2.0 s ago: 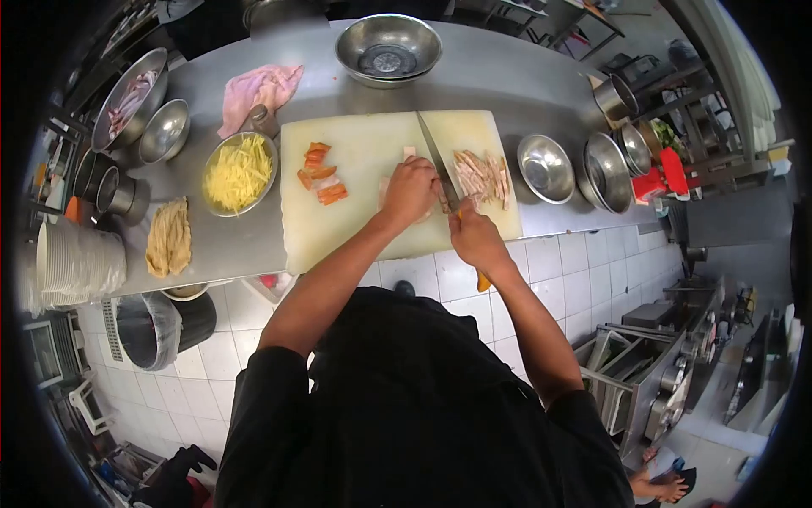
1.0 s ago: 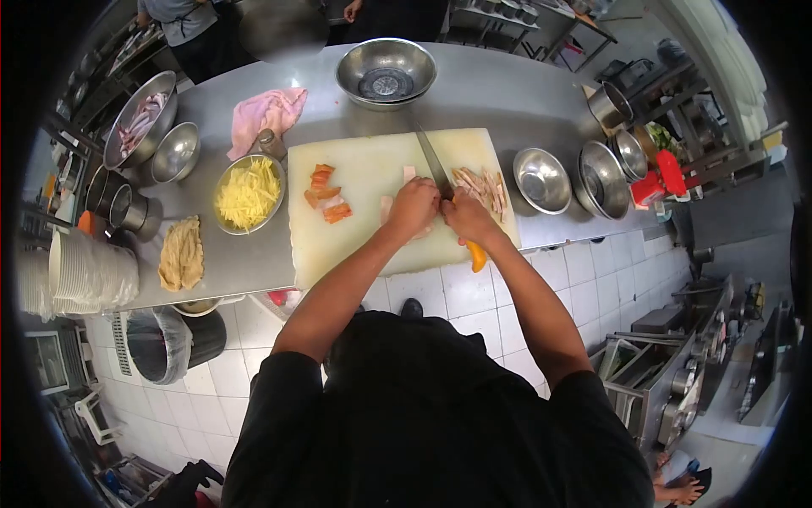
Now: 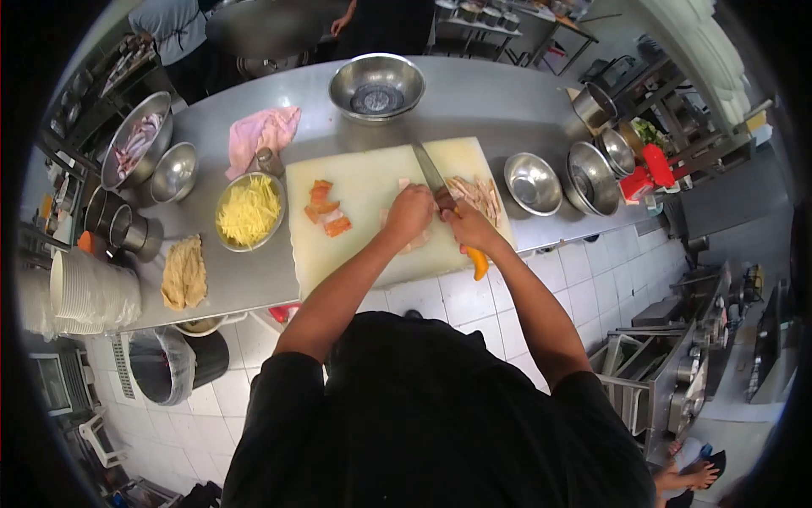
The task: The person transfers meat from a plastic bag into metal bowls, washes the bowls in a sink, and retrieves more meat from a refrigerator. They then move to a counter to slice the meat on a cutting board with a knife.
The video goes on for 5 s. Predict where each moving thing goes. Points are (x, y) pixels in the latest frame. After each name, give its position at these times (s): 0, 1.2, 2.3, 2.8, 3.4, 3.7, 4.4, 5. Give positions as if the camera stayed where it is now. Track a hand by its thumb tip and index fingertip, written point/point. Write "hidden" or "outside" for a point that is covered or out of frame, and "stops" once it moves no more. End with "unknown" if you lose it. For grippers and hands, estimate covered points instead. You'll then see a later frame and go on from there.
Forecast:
long knife with orange handle: (441, 196) (474, 269) (486, 268) (481, 271) (469, 263) (466, 238) (473, 276) (466, 237)
pale pink meat slices: (419, 237) (440, 220) (437, 197) (444, 224) stops
left hand: (428, 204)/(429, 206) (437, 212)/(439, 211) (440, 191)/(433, 181) (437, 210)/(438, 206) (437, 212)/(438, 211) stops
right hand: (447, 214)/(452, 215) (488, 305)/(497, 300) (495, 294)/(501, 287) (492, 299)/(498, 293) (477, 288)/(484, 285) (474, 262)/(479, 257) (485, 306)/(490, 303) (475, 265)/(479, 257)

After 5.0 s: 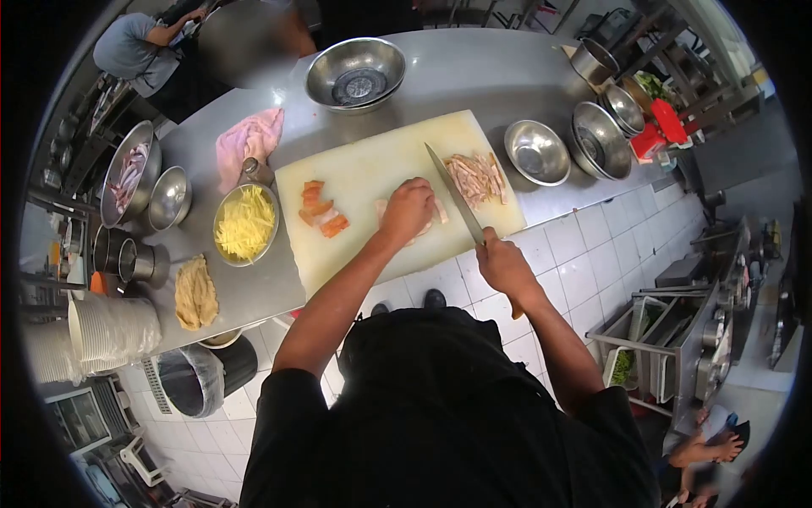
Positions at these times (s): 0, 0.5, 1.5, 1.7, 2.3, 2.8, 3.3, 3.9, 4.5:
long knife with orange handle: (469, 221) (476, 259) (479, 228) (469, 252) (478, 257) (454, 253) (452, 273) (432, 251) (450, 258)
pale pink meat slices: (439, 210) (440, 215) (420, 224) (419, 220) (415, 217) (411, 218) (408, 225) stops
left hand: (430, 197)/(432, 198) (431, 198)/(432, 197) (421, 207)/(419, 197) (421, 229)/(418, 205) (415, 228)/(407, 207) (399, 215)/(396, 209) (401, 206)/(401, 205) (399, 207)/(400, 207) (405, 230)/(405, 221)
right hand: (481, 250)/(485, 241) (490, 289)/(497, 285) (491, 258)/(495, 246) (487, 278)/(489, 269) (492, 286)/(499, 280) (472, 289)/(478, 279) (466, 303)/(472, 295) (445, 285)/(450, 275) (463, 287)/(469, 276)

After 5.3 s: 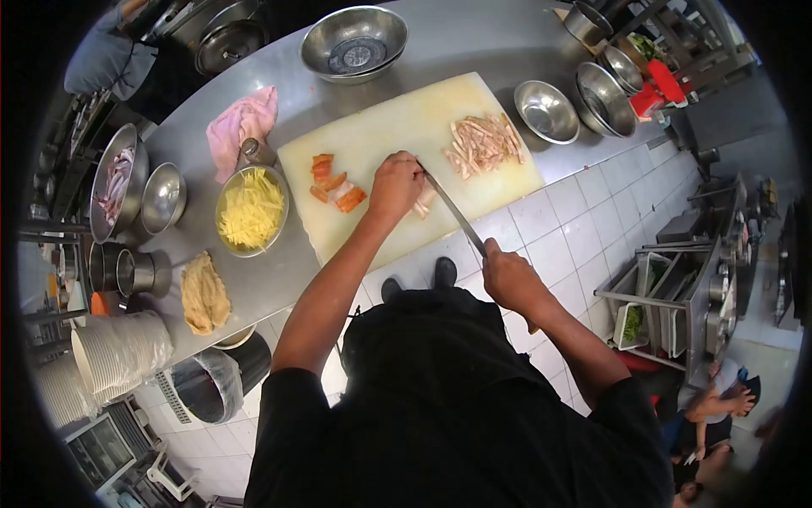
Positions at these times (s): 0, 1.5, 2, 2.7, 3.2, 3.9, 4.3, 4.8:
long knife with orange handle: (473, 237) (461, 208) (480, 224) (488, 226) (495, 219) (439, 187) (433, 176) (482, 247)
left hand: (419, 174)/(419, 172) (416, 174)/(415, 172) (400, 192)/(399, 187) (428, 199)/(428, 190) (438, 197)/(437, 191) (425, 185)/(425, 182) (422, 180)/(423, 178) (420, 178)/(420, 178)
right hand: (488, 261)/(494, 257) (481, 230)/(482, 221) (502, 247)/(501, 235) (510, 249)/(511, 239) (513, 244)/(514, 230) (452, 212)/(455, 201) (454, 202)/(453, 196) (503, 280)/(507, 272)

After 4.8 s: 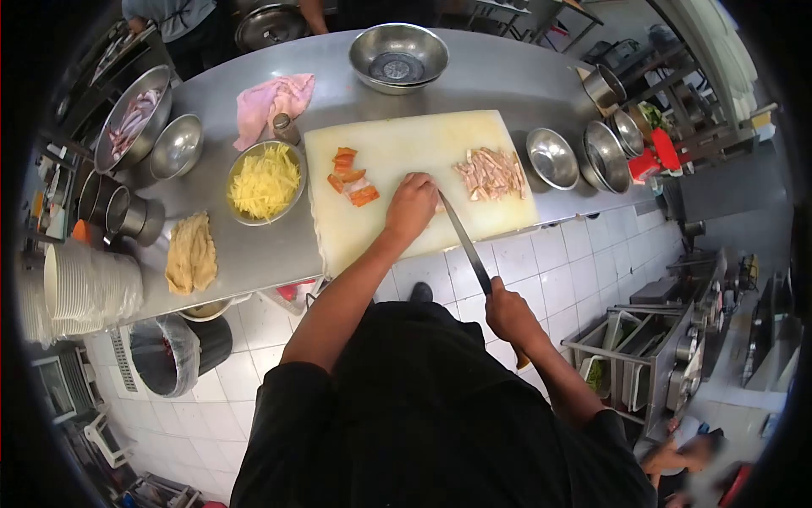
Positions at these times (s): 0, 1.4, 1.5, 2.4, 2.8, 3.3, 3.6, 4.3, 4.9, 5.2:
long knife with orange handle: (477, 264) (454, 228) (451, 220) (461, 245) (454, 227) (475, 242) (471, 249) (471, 243) (450, 227) (435, 184)
pale pink meat slices: (439, 203) (428, 215) (429, 215) (427, 218) (427, 218) (422, 210) (418, 202) (432, 203) stops
left hand: (433, 191)/(433, 191) (428, 191)/(429, 189) (429, 190)/(430, 189) (431, 196)/(428, 197) (430, 196)/(429, 196) (416, 200)/(417, 194) (419, 223)/(419, 212) (429, 213)/(429, 208) (426, 197)/(427, 196) (426, 197)/(427, 197)
right hand: (491, 297)/(495, 291) (468, 262)/(470, 254) (465, 249)/(467, 241) (476, 275)/(478, 266) (467, 257)/(469, 248) (488, 269)/(490, 260) (490, 275)/(492, 268) (482, 266)/(484, 264) (460, 257)/(466, 247) (442, 204)/(446, 202)

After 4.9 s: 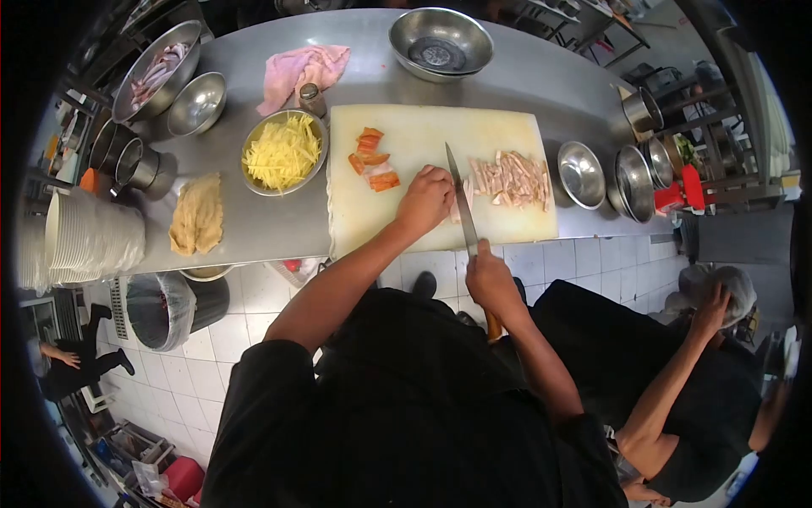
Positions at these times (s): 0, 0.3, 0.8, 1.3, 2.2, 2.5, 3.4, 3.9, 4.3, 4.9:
long knife with orange handle: (468, 229) (460, 182) (459, 203) (464, 188) (473, 183) (473, 194) (457, 205) (459, 188) (459, 202) (451, 190)
pale pink meat slices: (455, 207) (454, 205) (452, 201) (450, 198) (442, 196) (439, 195) (448, 208) (450, 202) stops
left hand: (449, 193)/(450, 193) (448, 194)/(450, 193) (448, 192)/(448, 191) (442, 190)/(445, 185) (446, 201)/(449, 198) (438, 232)/(441, 220) (441, 191)/(441, 191) stops
right hand: (472, 261)/(480, 252) (464, 204)/(468, 202) (463, 232)/(468, 226) (471, 203)/(472, 202) (477, 196)/(480, 192) (478, 212)/(481, 212) (464, 228)/(470, 222) (468, 203)/(467, 198) (468, 219)/(474, 218) (461, 218)/(464, 206)

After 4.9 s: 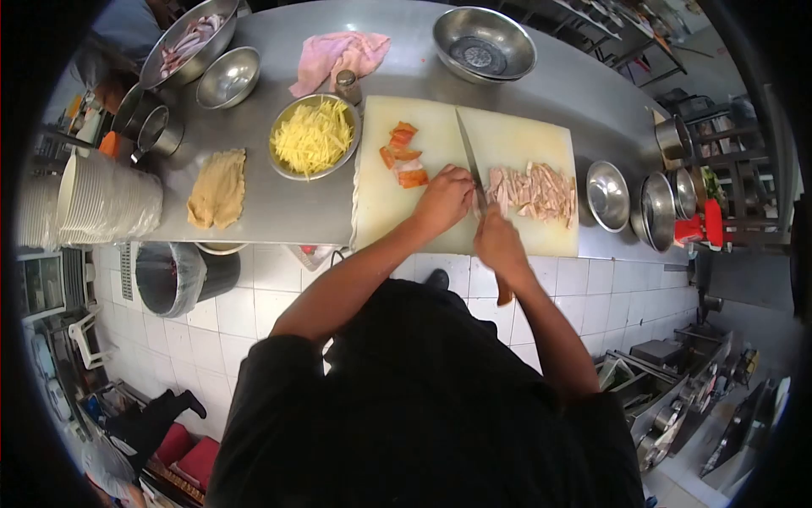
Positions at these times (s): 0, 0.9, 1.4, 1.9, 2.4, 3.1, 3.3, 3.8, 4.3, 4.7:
long knife with orange handle: (480, 196) (480, 197) (479, 172) (478, 195) (472, 201) (475, 202) (474, 208) (468, 174) (471, 207) (467, 172)
left hand: (468, 193)/(470, 192) (468, 192)/(469, 190) (468, 193)/(471, 190) (456, 206)/(459, 199) (460, 194)/(460, 194) stops
right hand: (486, 225)/(490, 213) (488, 221)/(491, 215) (486, 192)/(488, 189) (483, 214)/(485, 212) (475, 225)/(482, 221) (480, 223)/(482, 221) (478, 231)/(481, 229) (470, 195)/(475, 192) (475, 232)/(480, 230) (467, 193)/(474, 192)

